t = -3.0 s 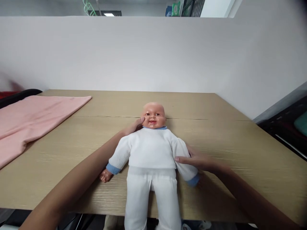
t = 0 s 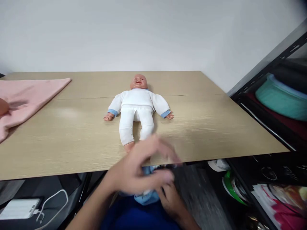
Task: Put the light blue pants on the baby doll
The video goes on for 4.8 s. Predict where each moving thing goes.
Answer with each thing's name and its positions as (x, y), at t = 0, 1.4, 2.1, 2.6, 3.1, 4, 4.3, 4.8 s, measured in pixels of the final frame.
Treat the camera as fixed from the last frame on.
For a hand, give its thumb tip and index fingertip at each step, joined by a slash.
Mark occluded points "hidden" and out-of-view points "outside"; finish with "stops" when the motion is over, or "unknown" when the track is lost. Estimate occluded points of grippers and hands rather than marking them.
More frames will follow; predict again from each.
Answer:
light blue pants with elephant patch: (148, 190) (150, 156) (153, 146) (158, 142) (149, 150) (144, 149) (141, 152) (135, 162)
left hand: (172, 171)/(180, 162) (141, 157)/(148, 142) (153, 145)/(156, 126) (156, 137)/(156, 103) (145, 122)/(149, 122) (132, 138)/(141, 135) (123, 158)/(132, 156) (126, 154)/(126, 151)
right hand: (155, 184)/(150, 176) (163, 133)/(162, 128) (165, 110)/(164, 105) (169, 102)/(169, 100) (157, 145)/(155, 136) (145, 143)/(136, 134) (137, 142)/(134, 136) (131, 158)/(128, 157)

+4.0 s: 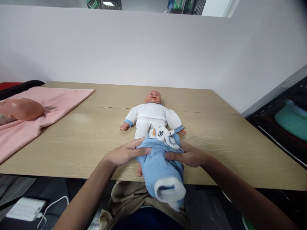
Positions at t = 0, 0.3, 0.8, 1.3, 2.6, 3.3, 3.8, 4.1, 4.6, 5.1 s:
light blue pants with elephant patch: (162, 164) (160, 167) (152, 177) (148, 171) (152, 152) (153, 159) (160, 157) (160, 158) (156, 153) (159, 146)
left hand: (152, 151)/(158, 149) (146, 170)/(150, 169) (144, 167)/(142, 163) (137, 167)/(139, 161) (134, 144)/(132, 143) (136, 139)/(138, 128) (157, 144)/(160, 140) (152, 163)/(157, 156) (156, 146)/(157, 147) (160, 150)/(163, 148)
right hand: (164, 158)/(153, 147) (157, 156)/(149, 149) (149, 171)/(146, 170) (151, 166)/(149, 158) (154, 149)/(154, 142) (166, 155)/(164, 152) (171, 164)/(164, 152) (168, 152)/(158, 144) (168, 152)/(160, 151) (169, 150)/(167, 141)

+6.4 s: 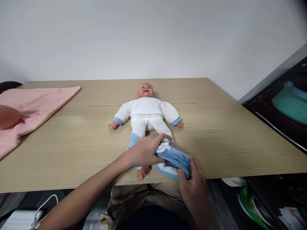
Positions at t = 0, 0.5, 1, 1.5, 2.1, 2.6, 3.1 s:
light blue pants with elephant patch: (166, 159) (163, 158) (161, 154) (157, 147) (155, 146) (151, 132) (150, 126)
left hand: (163, 159)/(171, 141) (158, 156)/(172, 141) (157, 156)/(173, 137) (164, 151)/(159, 146) (143, 143)/(139, 138) (139, 115)/(134, 118) (140, 110)/(139, 112)
right hand: (179, 166)/(179, 157) (174, 164)/(171, 158) (171, 164)/(172, 150) (173, 152)/(170, 140) (171, 126)/(171, 128) (161, 112)/(163, 114) (157, 105)/(159, 108)

